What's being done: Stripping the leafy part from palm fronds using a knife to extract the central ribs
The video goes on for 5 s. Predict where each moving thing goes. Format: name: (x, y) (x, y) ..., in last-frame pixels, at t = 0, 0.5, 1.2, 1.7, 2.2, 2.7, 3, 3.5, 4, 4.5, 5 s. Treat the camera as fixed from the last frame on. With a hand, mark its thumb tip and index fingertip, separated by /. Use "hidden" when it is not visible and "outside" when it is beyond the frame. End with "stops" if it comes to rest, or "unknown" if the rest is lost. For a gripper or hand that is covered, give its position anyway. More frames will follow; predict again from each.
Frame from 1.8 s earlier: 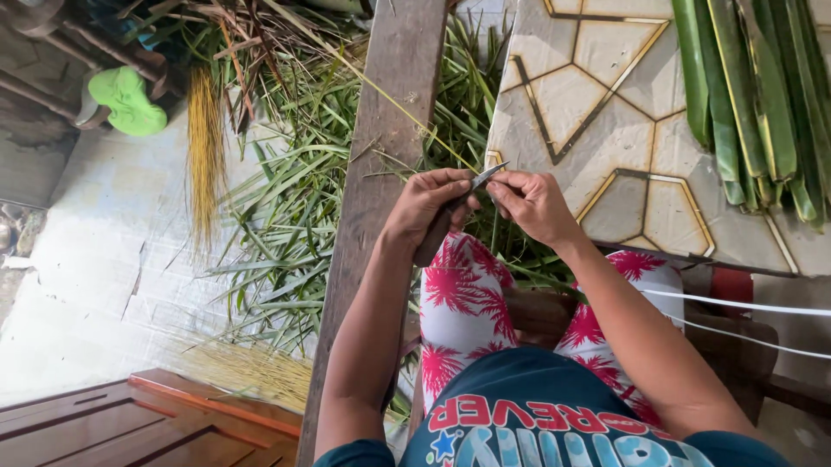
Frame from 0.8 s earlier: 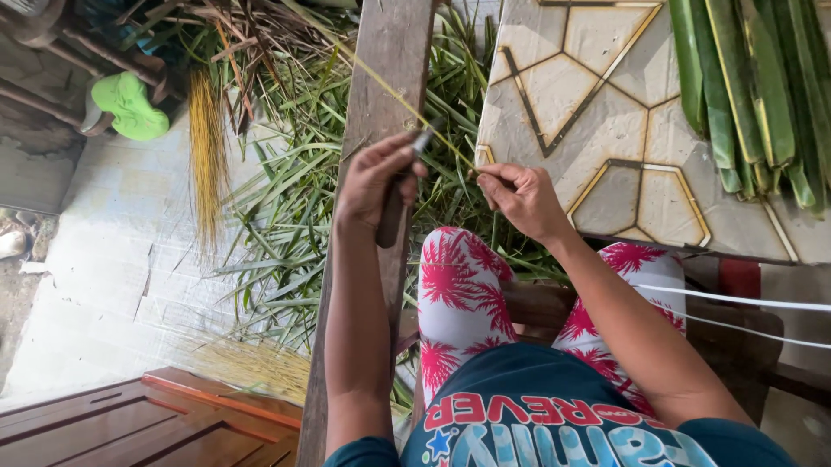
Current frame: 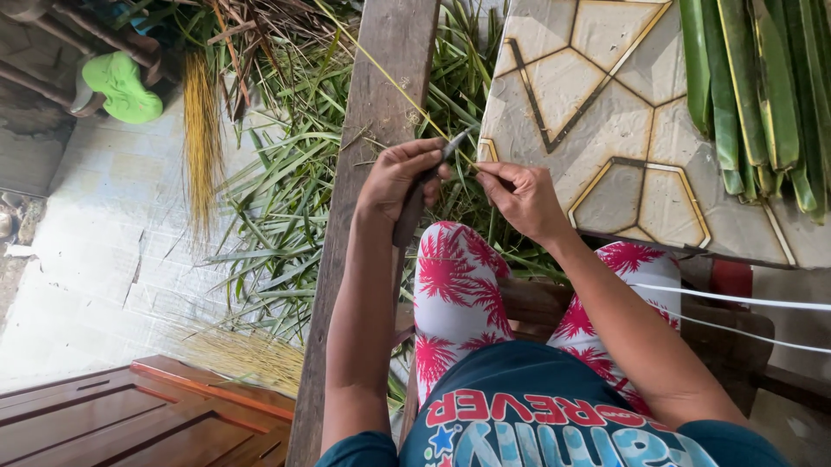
small knife with dark wooden handle: (423, 183) (379, 165) (442, 188) (384, 161) (446, 188) (403, 161) (438, 181) (389, 166) (423, 182) (414, 179) (425, 170)
thin yellow-green palm rib: (390, 79) (349, 78) (387, 57) (358, 65) (406, 55) (378, 59) (382, 51) (338, 70) (389, 50) (378, 53) (370, 55)
left hand: (438, 155)/(442, 145) (372, 127)/(371, 111) (459, 162)/(466, 147) (380, 128)/(381, 106) (461, 165)/(471, 147) (399, 132)/(402, 109) (450, 154)/(459, 136) (382, 128)/(384, 110) (428, 147)/(436, 125) (418, 139)/(423, 125) (430, 140)/(436, 128)
right hand: (479, 175)/(470, 168) (478, 183)/(469, 178) (492, 160)/(480, 165) (487, 168)/(477, 169) (488, 165)/(480, 162) (483, 169)/(474, 168) (489, 165)/(476, 168) (482, 178)/(467, 189) (492, 159)/(479, 182) (489, 162)/(477, 183) (485, 174)/(474, 181)

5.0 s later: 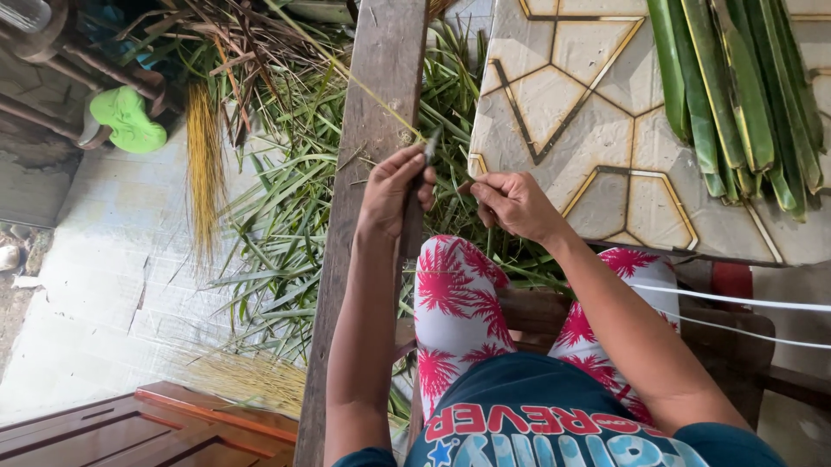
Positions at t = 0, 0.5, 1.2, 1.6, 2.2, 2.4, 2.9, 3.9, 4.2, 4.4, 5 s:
small knife with dark wooden handle: (418, 188) (451, 207) (433, 199) (403, 185) (434, 202) (410, 192) (434, 201) (445, 207) (440, 205) (440, 204) (422, 203)
thin yellow-green palm rib: (361, 84) (389, 85) (369, 82) (346, 88) (355, 81) (342, 89) (368, 82) (359, 83) (347, 87) stops
left hand: (421, 159)/(427, 148) (467, 178)/(468, 168) (448, 170)/(451, 166) (404, 151)/(408, 144) (445, 171)/(446, 164) (414, 158)/(415, 152) (447, 169)/(450, 161) (462, 180)/(463, 171) (458, 175)/(460, 171) (456, 174)/(460, 171) (430, 167)/(434, 158)

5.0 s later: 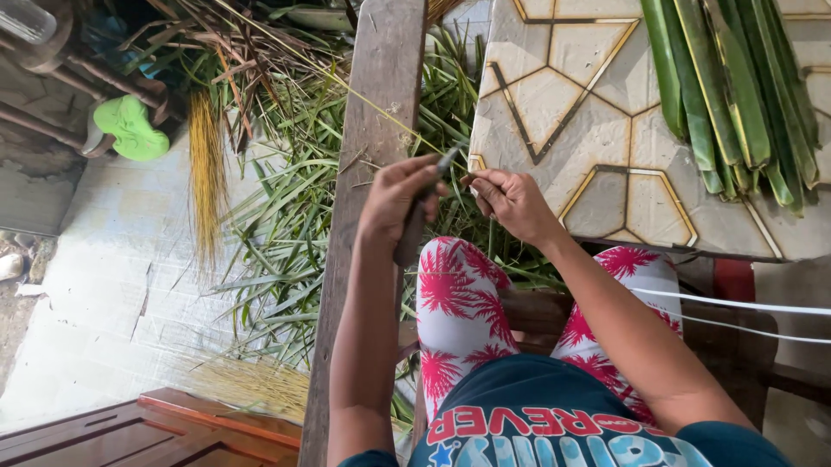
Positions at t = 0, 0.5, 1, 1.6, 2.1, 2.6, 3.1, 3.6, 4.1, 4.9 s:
small knife with dark wooden handle: (421, 205) (433, 207) (420, 205) (437, 206) (392, 190) (432, 206) (406, 195) (398, 188) (426, 205) (415, 201)
thin yellow-green palm rib: (345, 87) (341, 91) (333, 92) (333, 92) (320, 97) (351, 88) (356, 86) (338, 93) (367, 85) (369, 84)
left hand: (428, 170)/(432, 161) (445, 172)/(448, 168) (429, 169)/(432, 158) (452, 175)/(456, 170) (395, 157)/(398, 147) (447, 174)/(451, 165) (408, 160)/(410, 146) (393, 153)/(394, 137) (439, 174)/(444, 161) (421, 164)/(426, 150)

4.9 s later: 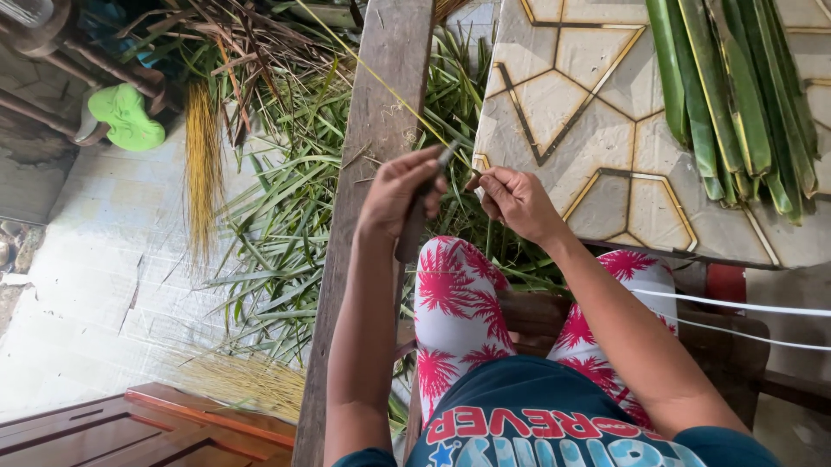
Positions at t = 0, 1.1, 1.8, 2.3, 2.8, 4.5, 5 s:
small knife with dark wooden handle: (419, 200) (446, 200) (451, 206) (470, 219) (488, 236) (461, 219) (454, 203)
thin yellow-green palm rib: (379, 80) (395, 78) (467, 85) (550, 94) (658, 102) (635, 174) hidden
left hand: (427, 164)/(433, 149) (459, 171)/(465, 164) (469, 175)/(476, 169) (491, 201)/(499, 201) (511, 228)/(521, 229) (483, 195)/(499, 187) (459, 176)/(467, 176)
right hand: (480, 176)/(472, 196) (478, 180)/(476, 204) (487, 256)/(486, 238) (799, 367)/(752, 356) (682, 149)/(644, 137) (685, 177)/(672, 171) unknown

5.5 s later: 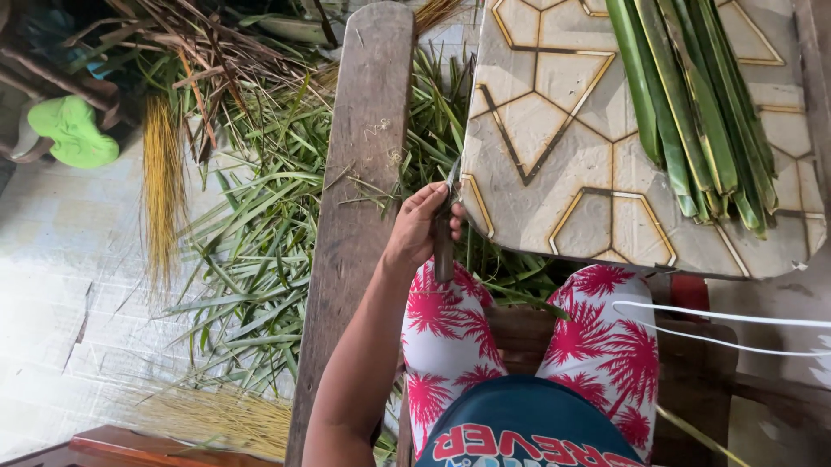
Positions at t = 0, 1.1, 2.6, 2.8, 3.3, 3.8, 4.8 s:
small knife with dark wooden handle: (444, 218) (431, 217) (428, 216) (423, 211) (411, 204) (410, 205) (439, 229)
thin yellow-green palm rib: hidden (547, 319) (556, 292) stops
left hand: (446, 189)/(454, 188) (439, 189)/(448, 173) (440, 189)/(421, 154) (431, 182)/(419, 156) (416, 175)/(417, 166) (401, 171)/(403, 162) (453, 200)/(433, 152)

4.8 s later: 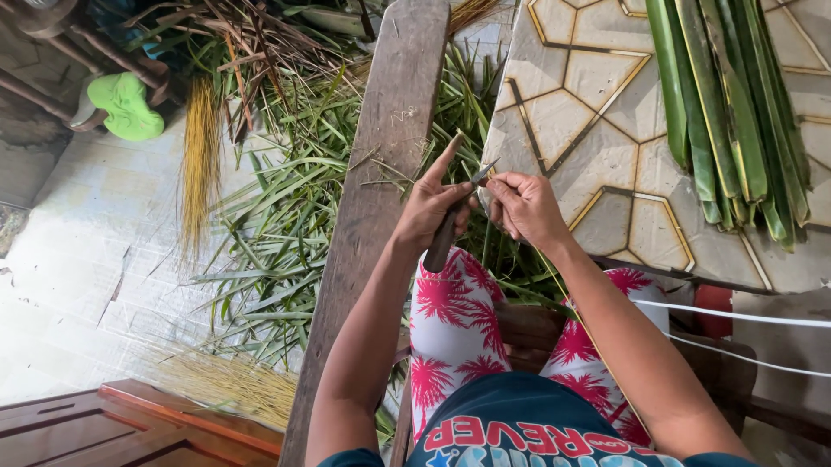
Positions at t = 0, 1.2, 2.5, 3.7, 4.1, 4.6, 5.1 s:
small knife with dark wooden handle: (454, 213) (426, 195) (442, 210) (442, 213) (423, 199) (431, 216) (434, 204)
left hand: (471, 185)/(456, 138) (437, 165)/(438, 147) (459, 185)/(442, 136) (460, 185)/(438, 136) (434, 170)/(432, 146) (447, 183)/(438, 140) (446, 178)/(436, 137)
right hand: (490, 183)/(480, 183) (480, 196)/(470, 192) stops

